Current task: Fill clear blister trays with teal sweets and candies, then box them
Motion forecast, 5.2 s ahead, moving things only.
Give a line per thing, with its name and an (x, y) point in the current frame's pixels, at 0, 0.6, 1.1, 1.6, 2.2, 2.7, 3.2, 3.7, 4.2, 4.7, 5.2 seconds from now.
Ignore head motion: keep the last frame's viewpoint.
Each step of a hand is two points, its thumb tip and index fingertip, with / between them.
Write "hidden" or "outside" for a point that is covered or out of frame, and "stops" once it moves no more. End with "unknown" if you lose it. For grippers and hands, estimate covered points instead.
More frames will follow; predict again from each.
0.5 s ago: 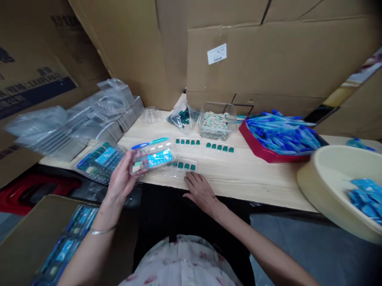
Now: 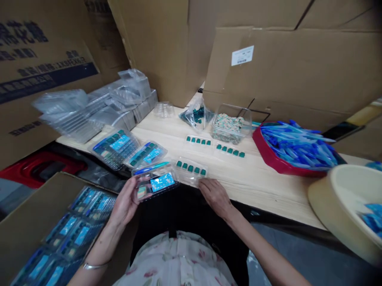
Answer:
clear blister tray with blue candies: (154, 181) (176, 172) (176, 178) (173, 181) (147, 162) (144, 157) stops
clear insert with five teal sweets: (191, 170) (176, 168) (172, 169) (172, 174) (145, 155) (141, 152) stops
clear blister tray: (164, 110) (164, 110) (164, 110) (164, 110) (164, 110) (164, 110) (164, 110) (166, 105) (223, 134) (227, 150) (225, 151)
left hand: (138, 180)/(142, 176) (161, 180)/(166, 176) (162, 182)/(162, 181) (163, 181)/(162, 178) (128, 164)/(131, 174) (128, 166)/(129, 169) (166, 114)/(164, 113) (162, 109)/(164, 110) (201, 138)/(206, 132) (225, 139)/(221, 137) (219, 136)/(218, 136)
right hand: (203, 187)/(198, 185) (190, 183)/(191, 184) (192, 178)/(194, 176) (196, 173)/(188, 167) (161, 146)/(159, 147) (155, 143)/(157, 142) (200, 158)/(198, 162) (220, 160)/(215, 158) (249, 133)/(247, 125) (266, 138)/(265, 134) (232, 127)/(230, 127)

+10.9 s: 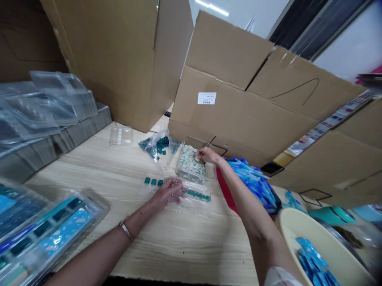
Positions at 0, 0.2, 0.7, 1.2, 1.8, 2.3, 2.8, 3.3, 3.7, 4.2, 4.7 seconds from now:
clear blister tray: (190, 197) (190, 196) (190, 196) (192, 194) (191, 198) (191, 200) (193, 201) (196, 203) (200, 206) (193, 204) (196, 205)
small pastel candy: hidden hidden (195, 161) (197, 159) (177, 201) (177, 202) (179, 203) (180, 206) stops
blue pen-shaped candy tube: hidden hidden hidden hidden hidden hidden hidden (245, 191) (195, 192) (199, 194) (199, 196)
left hand: (182, 183)/(181, 183) (182, 183)/(181, 183) (182, 183)/(181, 183) (180, 180)/(181, 181) (177, 181)/(182, 180) (178, 181)/(182, 183) (183, 184)/(187, 185) (184, 185)/(188, 188) (186, 188)/(191, 190) stops
right hand: (198, 158)/(196, 158) (195, 160)/(195, 161) (196, 162)/(195, 162) (196, 161)/(195, 160) (179, 201)/(177, 199) (180, 200)/(177, 201) (208, 163)/(201, 156) (242, 191)/(236, 190) (200, 197)/(196, 191) (320, 270)/(314, 261) (326, 243)/(318, 234)

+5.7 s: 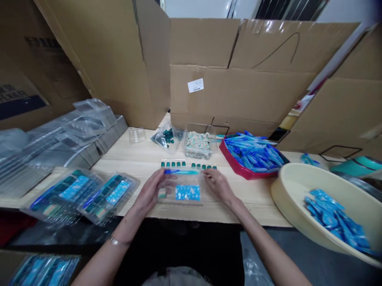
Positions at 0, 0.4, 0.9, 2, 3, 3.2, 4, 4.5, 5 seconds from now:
clear blister tray: (181, 186) (149, 220) (158, 205) (111, 195) stops
clear insert with five teal sweets: (173, 164) (174, 164) (170, 163) (105, 189) stops
clear blister tray: (137, 136) (137, 136) (137, 136) (137, 136) (137, 135) (136, 135) (190, 170) (199, 168) (199, 172)
small pastel candy: (162, 193) (131, 234) (150, 222) (98, 214) (97, 213) (97, 213) (97, 213) (97, 213) hidden
blue pen-shaped candy tube: (181, 172) (147, 201) (154, 192) (106, 183) (99, 189) stops
blue candy sachet: (187, 193) (157, 221) (165, 205) (115, 194) (117, 190) stops
left hand: (165, 170)/(170, 170) (133, 209)/(137, 207) (135, 205)/(144, 201) (79, 203)/(81, 216) (149, 138)/(148, 133) (146, 139)/(146, 136) (184, 172)/(176, 161) (192, 153)/(191, 155) (188, 154)/(188, 155)
right hand: (207, 175)/(202, 172) (178, 177)/(175, 178) (179, 181)/(184, 179) (119, 174)/(121, 173) (180, 193)/(175, 193) (193, 192)/(189, 195) (212, 175)/(207, 174) (212, 143)/(208, 143) (195, 144)/(195, 145)

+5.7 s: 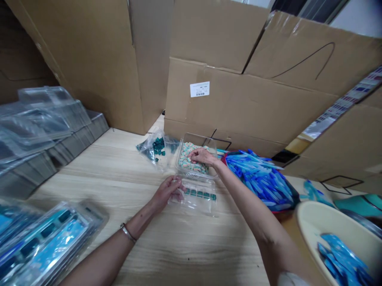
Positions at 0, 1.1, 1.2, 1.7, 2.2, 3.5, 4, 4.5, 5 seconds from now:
right hand: (192, 159)/(189, 158) (187, 166)/(184, 164) (187, 166)/(184, 164) (188, 164)/(185, 162) (188, 164)/(190, 160) (190, 160)/(188, 161) (191, 161)/(188, 161) (191, 163)/(189, 161) (192, 166)/(190, 165)

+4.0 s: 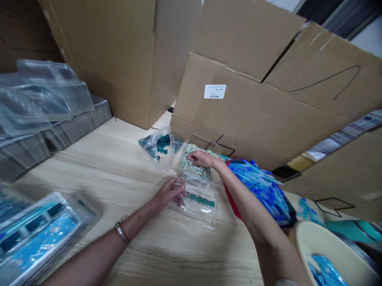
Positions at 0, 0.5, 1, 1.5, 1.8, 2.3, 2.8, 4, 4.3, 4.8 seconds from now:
clear blister tray: (195, 202) (194, 202) (194, 202) (194, 202) (194, 201) (198, 209) (206, 234) (212, 277) outside outside
small pastel candy: hidden hidden hidden (195, 163) (200, 162) (190, 211) (194, 236) (190, 281) outside outside
left hand: (185, 186)/(184, 185) (185, 185)/(184, 185) (185, 186)/(184, 185) (185, 185)/(184, 185) (182, 182)/(183, 185) (186, 189)/(188, 191) (191, 210)/(193, 211) (197, 245)/(202, 248) (200, 248)/(206, 252) (201, 248)/(208, 255)
right hand: (194, 164)/(191, 163) (194, 166)/(192, 163) (194, 169)/(192, 168) (196, 168)/(193, 165) (199, 165)/(199, 160) (188, 219)/(190, 209) (195, 239)/(194, 237) (195, 285)/(186, 285) outside outside

